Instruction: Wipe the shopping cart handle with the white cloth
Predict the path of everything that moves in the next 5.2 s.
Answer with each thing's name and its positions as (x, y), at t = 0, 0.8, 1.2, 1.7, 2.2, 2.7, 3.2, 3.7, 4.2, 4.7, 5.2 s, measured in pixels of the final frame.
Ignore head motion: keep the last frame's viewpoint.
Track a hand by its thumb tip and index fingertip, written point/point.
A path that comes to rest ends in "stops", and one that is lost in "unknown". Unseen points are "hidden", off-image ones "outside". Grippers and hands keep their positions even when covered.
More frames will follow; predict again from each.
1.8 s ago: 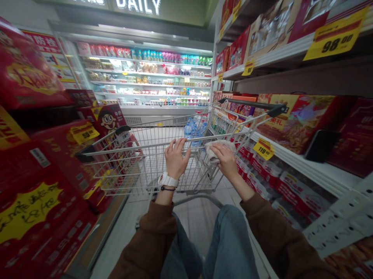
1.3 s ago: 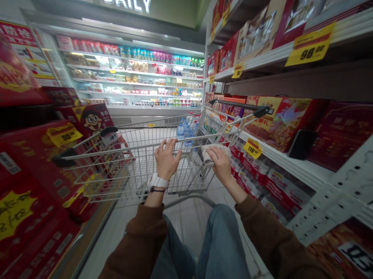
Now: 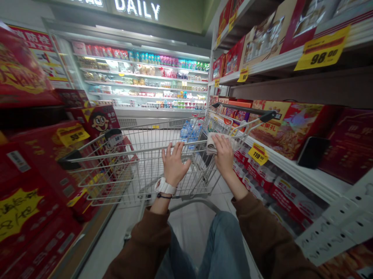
metal wire shopping cart: (166, 159) (162, 164) (166, 163) (166, 161) (167, 159) (167, 161) (168, 160) (172, 159) (176, 157) stops
white cloth: (218, 143) (215, 141) (198, 144) (201, 145) (202, 143) (206, 143) (204, 144) (187, 147) (178, 151) (182, 151) (184, 152)
left hand: (188, 159)/(184, 143) (187, 159)/(185, 144) (189, 159)/(187, 144) (190, 160)/(189, 144) (166, 163)/(166, 147) (167, 165)/(169, 148) (150, 167)/(151, 150) (151, 166)/(155, 152) (153, 169)/(156, 154) (157, 171)/(158, 155) (165, 172)/(165, 155)
right hand: (220, 152)/(212, 137) (220, 149)/(208, 138) (204, 153)/(190, 141) (206, 152)/(195, 139) (204, 152)/(194, 138) (206, 150)/(197, 138) (208, 150)/(199, 138) (190, 155)/(178, 143) (180, 159)/(167, 148) (185, 160)/(172, 147) (188, 162)/(175, 149)

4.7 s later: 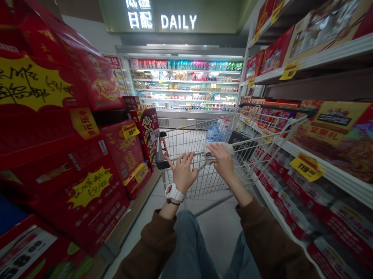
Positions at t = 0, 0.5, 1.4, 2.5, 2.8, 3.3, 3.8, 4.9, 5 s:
metal wire shopping cart: (213, 157) (213, 156) (214, 157) (214, 151) (213, 148) (212, 150) (215, 150) (226, 150) (226, 151)
white cloth: (216, 152) (218, 153) (220, 154) (221, 148) (211, 156) (226, 153) (234, 157) (249, 166) (252, 168)
left hand: (193, 168)/(195, 153) (200, 170)/(200, 154) (184, 173)/(189, 160) (196, 170)/(198, 155) (204, 172)/(204, 156) (199, 167)/(204, 156) (214, 172)/(216, 158) (215, 168)/(222, 153) (216, 167)/(222, 154)
right hand: (218, 161)/(207, 147) (222, 163)/(209, 148) (224, 163)/(211, 149) (224, 157)/(214, 143) (216, 166)/(205, 150) (231, 164)/(220, 148) (241, 167)/(228, 151) (252, 179)/(239, 159) (254, 179)/(240, 160)

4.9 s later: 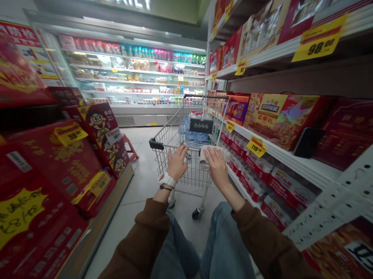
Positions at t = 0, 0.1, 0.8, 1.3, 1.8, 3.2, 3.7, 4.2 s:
metal wire shopping cart: (192, 143) (193, 144) (199, 143) (203, 144) (205, 143) (195, 147) stops
white cloth: (212, 155) (215, 156) (223, 155) (236, 153) (236, 151) (200, 155) (196, 150) (184, 156)
left hand: (183, 162)/(189, 147) (184, 161)/(189, 148) (206, 164)/(209, 150) (185, 159)/(189, 147) (189, 158)/(192, 147) (179, 168)/(184, 153) (177, 170)/(182, 155) (160, 172)/(165, 158)
right hand: (216, 166)/(204, 150) (218, 165)/(205, 150) (225, 166)/(215, 148) (237, 163)/(231, 146) (239, 161)/(232, 145) (205, 164)/(192, 151) (201, 158)/(188, 146) (189, 161)/(172, 155)

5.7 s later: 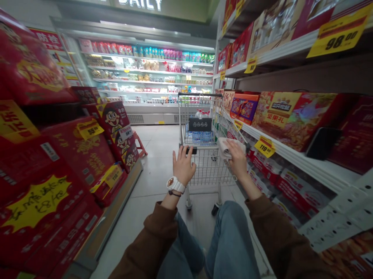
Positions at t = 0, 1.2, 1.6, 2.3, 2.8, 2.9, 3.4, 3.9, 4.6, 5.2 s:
white cloth: (230, 148) (207, 163) (205, 163) (208, 162) (211, 162) (211, 162) (218, 158) (218, 159) (222, 159) (224, 160)
left hand: (192, 163)/(192, 147) (187, 166)/(192, 147) (187, 166)/(191, 148) (189, 168)/(191, 148) (189, 166)/(190, 148) (189, 166)/(189, 148) (196, 177)/(196, 159) (197, 183)/(198, 166) stops
right hand: (233, 158)/(224, 142) (211, 169)/(200, 160) (207, 168)/(197, 158) (210, 166)/(200, 157) (214, 169)/(203, 158) (215, 170)/(203, 158) (220, 167)/(210, 155) (220, 166)/(209, 155) (226, 168)/(215, 155) (228, 169)/(217, 156)

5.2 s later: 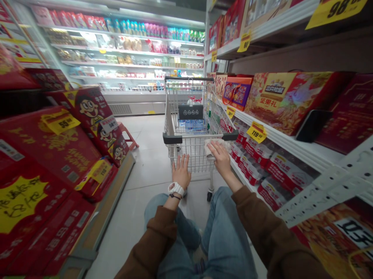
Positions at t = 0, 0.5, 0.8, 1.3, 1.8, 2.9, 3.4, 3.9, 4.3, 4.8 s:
white cloth: (215, 149) (214, 150) (215, 151) (226, 152) (228, 151) (220, 154) (218, 156) (215, 157) (215, 154) (209, 157)
left hand: (187, 173)/(188, 155) (184, 172)/(186, 156) (182, 172)/(185, 156) (202, 172)/(201, 157) (201, 169)/(201, 155) (202, 171)/(202, 155) (203, 172)/(204, 155) (203, 173)/(204, 155) (192, 174)/(192, 158) (183, 173)/(184, 156)
right hand: (219, 157)/(208, 145) (218, 158)/(207, 146) (219, 160)/(208, 148) (230, 162)/(220, 150) (231, 159)/(222, 149) (222, 163)/(212, 151) (220, 165)/(210, 153) (217, 165)/(208, 153) (217, 163)/(207, 150) (212, 165)/(201, 153)

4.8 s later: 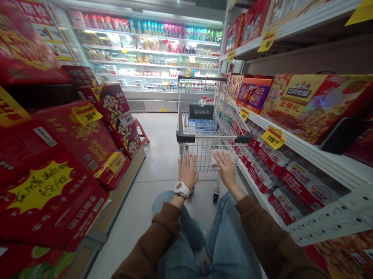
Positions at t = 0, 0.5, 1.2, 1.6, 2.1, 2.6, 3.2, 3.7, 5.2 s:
white cloth: (221, 159) (221, 159) (216, 156) (215, 156) (214, 159) (213, 161) (204, 158) (200, 157) (213, 164)
left hand: (193, 173)/(195, 156) (196, 172)/(198, 156) (199, 173)/(200, 158) (200, 174)/(202, 159) (203, 174)/(203, 161) (189, 173)/(192, 159) (187, 169)/(188, 155) (185, 171)/(189, 156) (186, 174)/(190, 158)
right hand: (224, 167)/(214, 154) (223, 167)/(213, 154) (219, 164)/(208, 153) (219, 164)/(208, 153) (216, 165)/(206, 154) (215, 166)/(204, 155) (208, 162)/(197, 153) (200, 162)/(192, 154) (217, 169)/(204, 160)

